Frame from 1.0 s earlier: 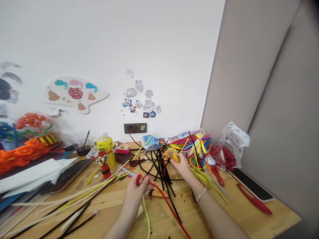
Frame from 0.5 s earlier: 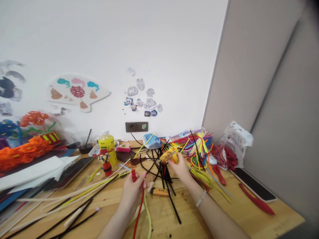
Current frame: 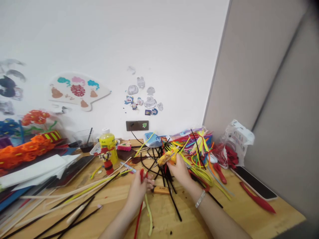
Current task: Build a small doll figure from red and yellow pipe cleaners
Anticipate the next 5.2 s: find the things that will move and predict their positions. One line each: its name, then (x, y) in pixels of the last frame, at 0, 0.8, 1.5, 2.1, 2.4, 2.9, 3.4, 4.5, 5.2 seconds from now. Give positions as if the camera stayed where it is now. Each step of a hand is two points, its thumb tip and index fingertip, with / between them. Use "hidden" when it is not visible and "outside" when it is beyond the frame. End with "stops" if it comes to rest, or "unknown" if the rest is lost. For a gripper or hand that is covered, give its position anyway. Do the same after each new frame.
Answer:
yellow hot glue gun: (168, 157) (163, 161) (165, 159) (165, 159) (169, 157) (172, 159) stops
long red pipe cleaner: (140, 214) (131, 221) (137, 212) (137, 212) (138, 211) (139, 209) (140, 210) (156, 170) (160, 201)
small red pipe cleaner coil: (142, 175) (142, 175) (140, 174) (140, 174) (143, 176) (143, 174) (144, 174) (144, 175) (152, 171)
left hand: (150, 178)/(146, 174) (152, 180)/(147, 177) (155, 177)/(145, 176) (155, 177)/(146, 176) (159, 181)/(150, 178) (161, 178)/(149, 176) (161, 178)/(150, 176) (160, 176)/(151, 177) (154, 173)/(157, 172)
right hand: (169, 162)/(171, 158) (170, 164)/(169, 160) (173, 163)/(170, 162) (175, 162)/(171, 161) (173, 162)/(174, 155) (159, 174)/(158, 174) (157, 176)/(158, 177) (155, 173)/(155, 173) (162, 165)/(158, 161)

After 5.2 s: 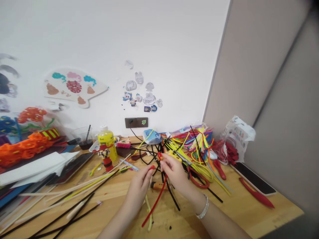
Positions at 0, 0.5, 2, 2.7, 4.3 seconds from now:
long red pipe cleaner: (159, 197) (159, 202) (159, 203) stops
left hand: (153, 170)/(156, 169) (153, 170)/(154, 171) (151, 170)/(151, 173) (150, 170)/(150, 170) (147, 171)/(149, 169)
right hand: (161, 162)/(157, 158) (159, 168)/(152, 162) (157, 169)/(153, 164) (157, 170)/(152, 164) (157, 171)/(150, 169)

